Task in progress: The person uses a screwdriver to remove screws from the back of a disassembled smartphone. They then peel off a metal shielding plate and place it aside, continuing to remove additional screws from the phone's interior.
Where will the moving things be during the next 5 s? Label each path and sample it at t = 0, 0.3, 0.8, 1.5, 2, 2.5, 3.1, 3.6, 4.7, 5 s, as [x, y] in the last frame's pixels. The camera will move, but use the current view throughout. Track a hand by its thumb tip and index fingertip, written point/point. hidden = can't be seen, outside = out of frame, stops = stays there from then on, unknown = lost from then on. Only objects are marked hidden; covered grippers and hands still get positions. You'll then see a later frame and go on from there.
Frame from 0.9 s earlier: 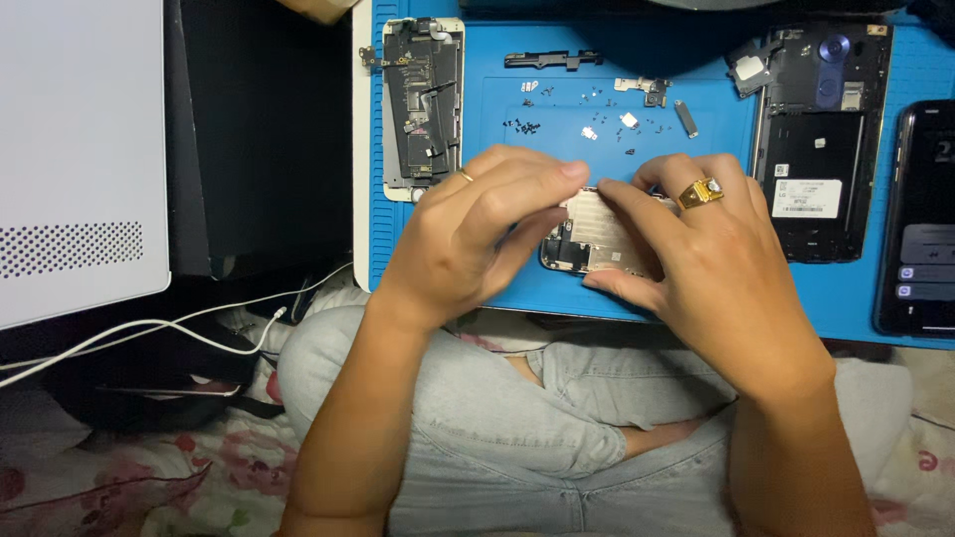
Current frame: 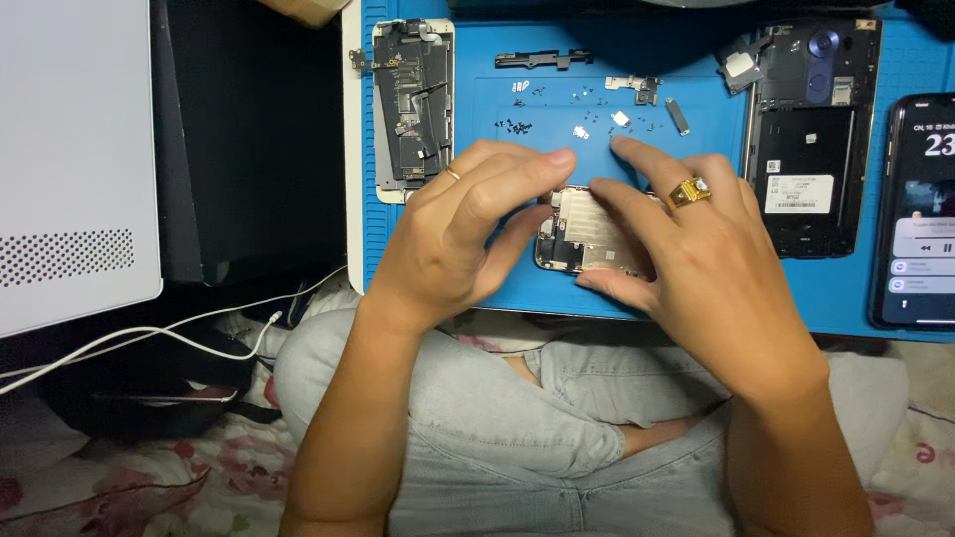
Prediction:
small precision screwdriver: hidden hidden [564, 183] [548, 198] [512, 173] [596, 95] [496, 175] [529, 193] hidden hidden
left hand: [549, 204]/[557, 163] [547, 198]/[548, 161] [545, 207]/[555, 174] [554, 215]/[558, 163] [546, 196]/[511, 121] [622, 116]/[603, 104] [530, 197]/[505, 156] [551, 220]/[520, 162] [553, 244]/[548, 230] [550, 243]/[543, 229]

